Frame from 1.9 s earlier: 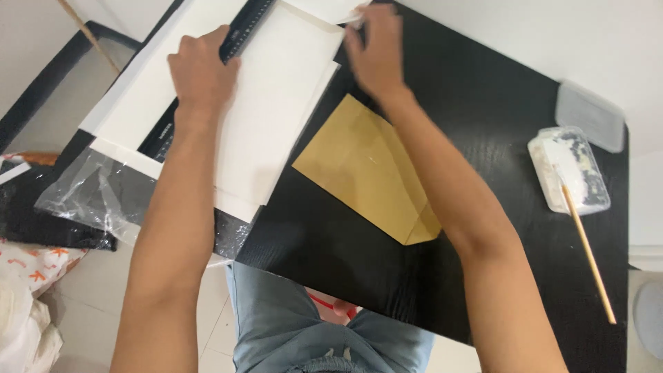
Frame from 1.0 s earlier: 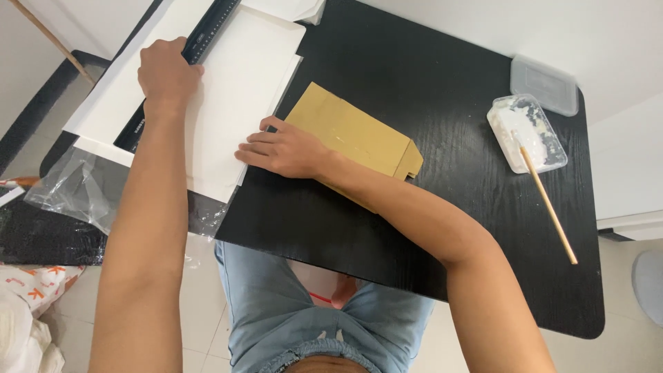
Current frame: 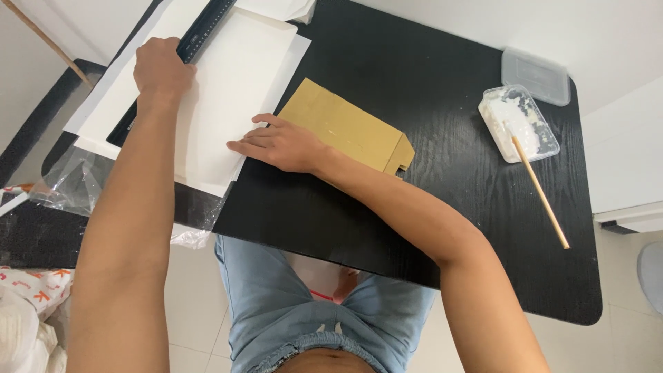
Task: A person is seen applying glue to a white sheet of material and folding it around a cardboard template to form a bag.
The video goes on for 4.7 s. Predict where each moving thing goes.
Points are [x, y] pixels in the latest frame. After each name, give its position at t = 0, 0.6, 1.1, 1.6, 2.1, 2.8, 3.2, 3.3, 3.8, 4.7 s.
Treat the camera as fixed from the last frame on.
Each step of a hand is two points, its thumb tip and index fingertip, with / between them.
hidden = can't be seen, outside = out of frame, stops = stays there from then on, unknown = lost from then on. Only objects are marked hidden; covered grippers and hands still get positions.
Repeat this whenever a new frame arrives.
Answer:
white paper sheet: [247, 112] [286, 115] [367, 132] [382, 131] [385, 130] [383, 140] [361, 126] [360, 122] [365, 131] [375, 162]
tan cardboard template: [342, 139] [342, 139] [404, 175] [411, 175] [411, 175] [408, 178] [426, 200] [435, 208] [474, 192] [394, 141]
left hand: [188, 68]/[178, 53] [187, 63]/[176, 46] outside/[170, 2] [229, 43]/[209, 36] [264, 121]/[251, 103] [399, 228]/[391, 215] [365, 154]/[356, 132] [361, 144]/[351, 124] [359, 158]/[358, 136] [343, 145]/[341, 147]
right hand: [252, 154]/[231, 141] [324, 167]/[317, 157] [404, 195]/[396, 183] [412, 196]/[403, 181] [411, 196]/[403, 178] [421, 198]/[459, 152] [435, 221]/[475, 181] [445, 225]/[476, 199] [547, 199]/[541, 188] [435, 148]/[443, 134]

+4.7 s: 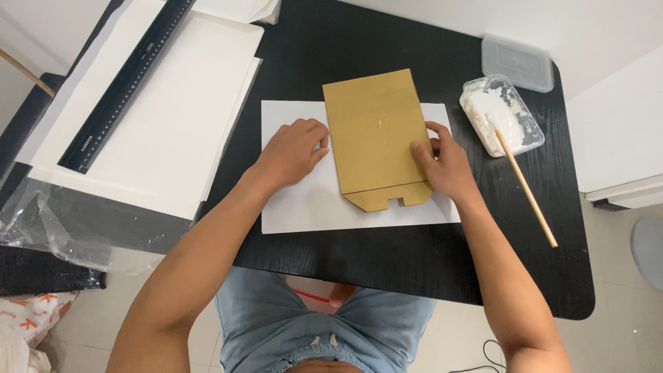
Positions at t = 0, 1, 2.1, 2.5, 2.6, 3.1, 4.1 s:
tan cardboard template: [377, 140] [369, 159] [367, 142] [367, 144] [368, 144] [366, 135] [368, 137]
left hand: [324, 148]/[322, 151] [321, 148]/[326, 135] [318, 150]/[320, 138] [316, 152]/[319, 142] [315, 149]/[320, 141] stops
right hand: [419, 144]/[426, 128] [421, 169]/[421, 156] [417, 163]/[419, 149] stops

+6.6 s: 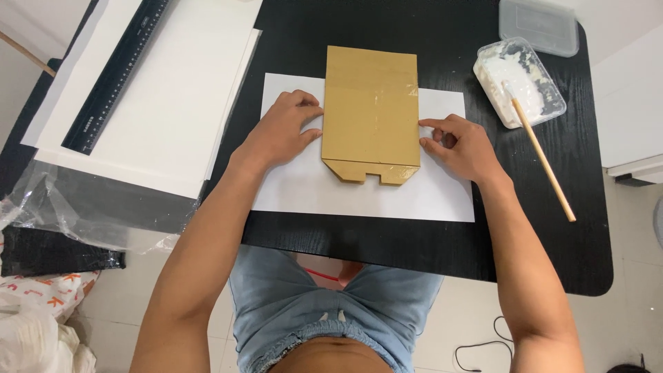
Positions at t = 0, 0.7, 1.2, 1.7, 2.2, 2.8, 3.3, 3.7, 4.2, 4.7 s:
left hand: [319, 132]/[321, 115] [319, 133]/[322, 115] [319, 133]/[320, 113] [319, 133]/[320, 112] [320, 133]/[320, 112] [318, 132]/[320, 112] [289, 113]/[274, 77] [289, 117]/[277, 76] [282, 112]/[277, 102] [314, 97]/[312, 97]

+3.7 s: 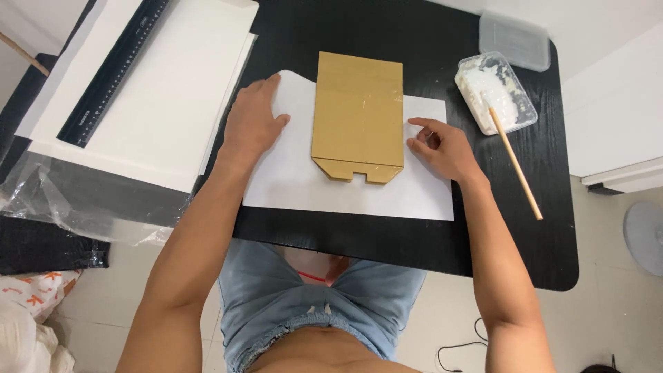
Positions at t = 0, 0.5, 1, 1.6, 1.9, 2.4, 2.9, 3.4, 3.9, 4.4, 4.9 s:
white paper sheet: [352, 147] [353, 145] [359, 149] [359, 149] [360, 148] stops
left hand: [285, 116]/[274, 78] [278, 112]/[274, 102] [310, 97]/[308, 97] [369, 125]/[362, 119] [364, 123]/[368, 112] [356, 133]/[363, 120] [356, 133]/[365, 119] [359, 132]/[367, 118] [365, 136]/[371, 119] [362, 135]/[369, 117] [362, 135]/[366, 111]
right hand: [410, 143]/[413, 125] [411, 144]/[412, 129] [415, 144]/[409, 132] [412, 141]/[410, 134] [412, 142]/[410, 130] [414, 141]/[411, 128] [413, 145]/[410, 130] [426, 140]/[456, 97] [449, 141]/[463, 134] [372, 139]/[379, 141] [355, 138]/[374, 133]

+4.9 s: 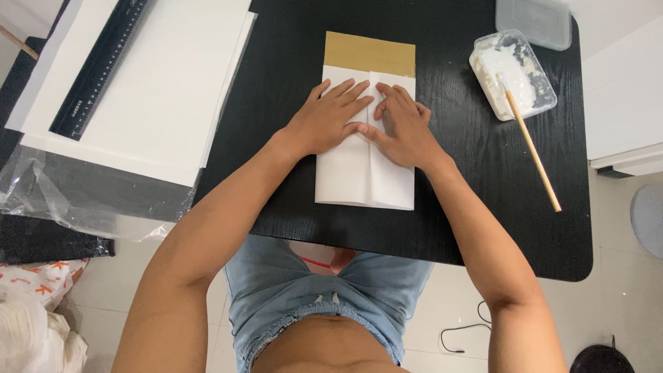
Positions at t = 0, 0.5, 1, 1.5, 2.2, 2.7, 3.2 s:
white paper sheet: [368, 137] [368, 138] [370, 139] [367, 139] [369, 142] [365, 137] [354, 138]
left hand: [364, 124]/[369, 98] [365, 124]/[369, 105] [365, 126]/[362, 110] [380, 148]/[383, 142] [374, 177]/[333, 148] [310, 126]/[303, 124] [309, 112]/[309, 102]
right hand: [358, 127]/[377, 122] [382, 110]/[399, 88] [400, 100]/[417, 78] [452, 90]/[455, 72] [432, 121]/[428, 110] [425, 114]/[422, 108] [418, 124]/[416, 117]

